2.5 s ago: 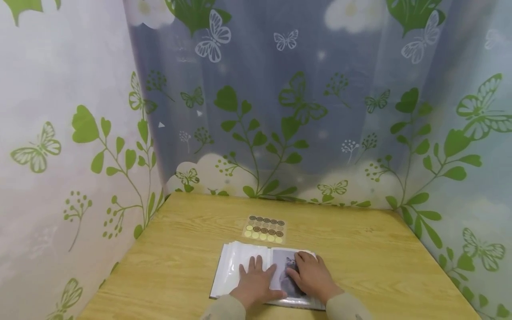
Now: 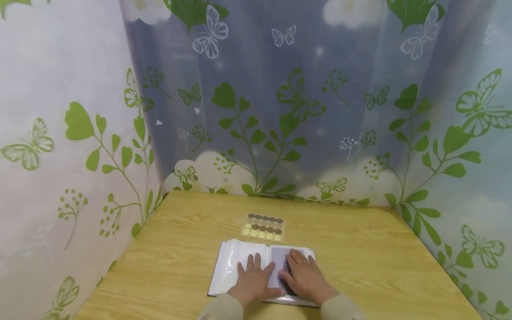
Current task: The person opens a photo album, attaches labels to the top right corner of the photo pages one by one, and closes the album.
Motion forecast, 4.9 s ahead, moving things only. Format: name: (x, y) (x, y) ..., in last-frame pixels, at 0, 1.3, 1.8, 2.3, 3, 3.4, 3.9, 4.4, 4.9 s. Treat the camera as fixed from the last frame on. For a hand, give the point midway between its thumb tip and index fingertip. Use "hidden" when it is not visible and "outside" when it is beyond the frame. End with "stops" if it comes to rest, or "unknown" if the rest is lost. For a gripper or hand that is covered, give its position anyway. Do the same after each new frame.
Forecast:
right hand: (282, 258) (288, 254) (285, 254) (285, 255) (285, 254) (286, 255) (288, 255) (291, 255) (300, 258)

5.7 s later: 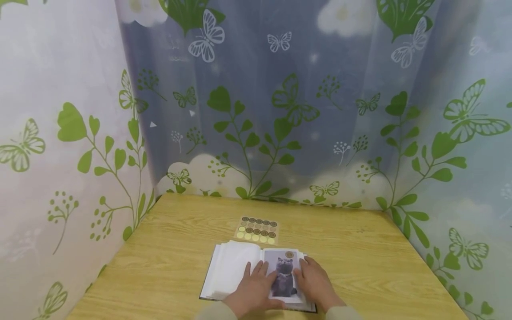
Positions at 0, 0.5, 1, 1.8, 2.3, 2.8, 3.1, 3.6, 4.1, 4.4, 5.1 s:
round brown sticker label: (289, 254) (289, 254) (289, 254) (288, 252) (288, 253) (282, 244) hidden hidden hidden hidden hidden
left hand: (280, 282) (280, 281) (279, 281) (287, 280) (283, 275) (281, 271) (275, 269) (254, 258) (238, 261) (232, 262) (226, 268)

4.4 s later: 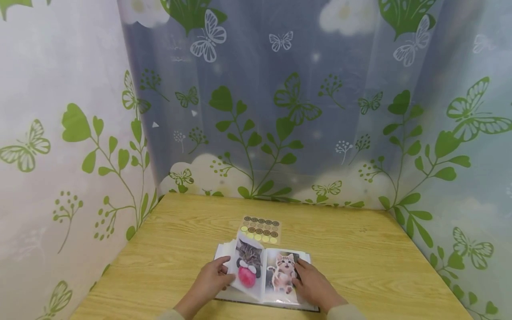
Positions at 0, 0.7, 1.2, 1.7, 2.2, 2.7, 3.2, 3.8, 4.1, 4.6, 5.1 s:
left hand: (235, 262) (228, 268) (227, 272) (227, 271) (229, 276) (228, 274) (229, 259) (228, 239) (230, 230) (235, 227) (239, 232)

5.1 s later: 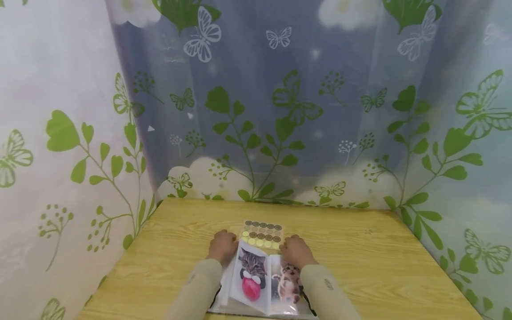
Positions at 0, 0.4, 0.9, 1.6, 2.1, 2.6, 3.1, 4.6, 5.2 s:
right hand: (282, 240) (279, 244) (274, 244) (281, 242) (275, 242) (269, 243) (268, 243) (281, 243) (273, 243)

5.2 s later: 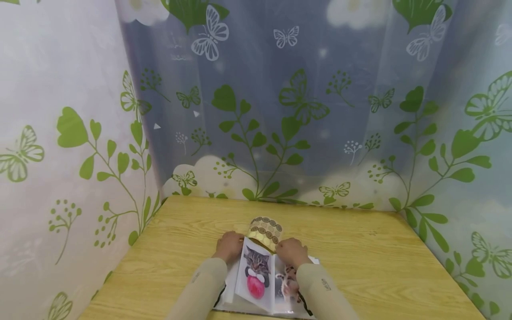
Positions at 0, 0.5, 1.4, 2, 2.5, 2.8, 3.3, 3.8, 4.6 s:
sheet of round stickers: (265, 232) (265, 231) (266, 230) (266, 231) (267, 234) (266, 232) (268, 230) (274, 234) (277, 223)
left hand: (247, 235) (249, 236) (250, 234) (251, 237) (251, 238) (248, 234) (249, 218) (260, 219) (271, 232)
right hand: (277, 243) (275, 240) (274, 242) (279, 244) (278, 242) (280, 242) (290, 236) (299, 229) (301, 219)

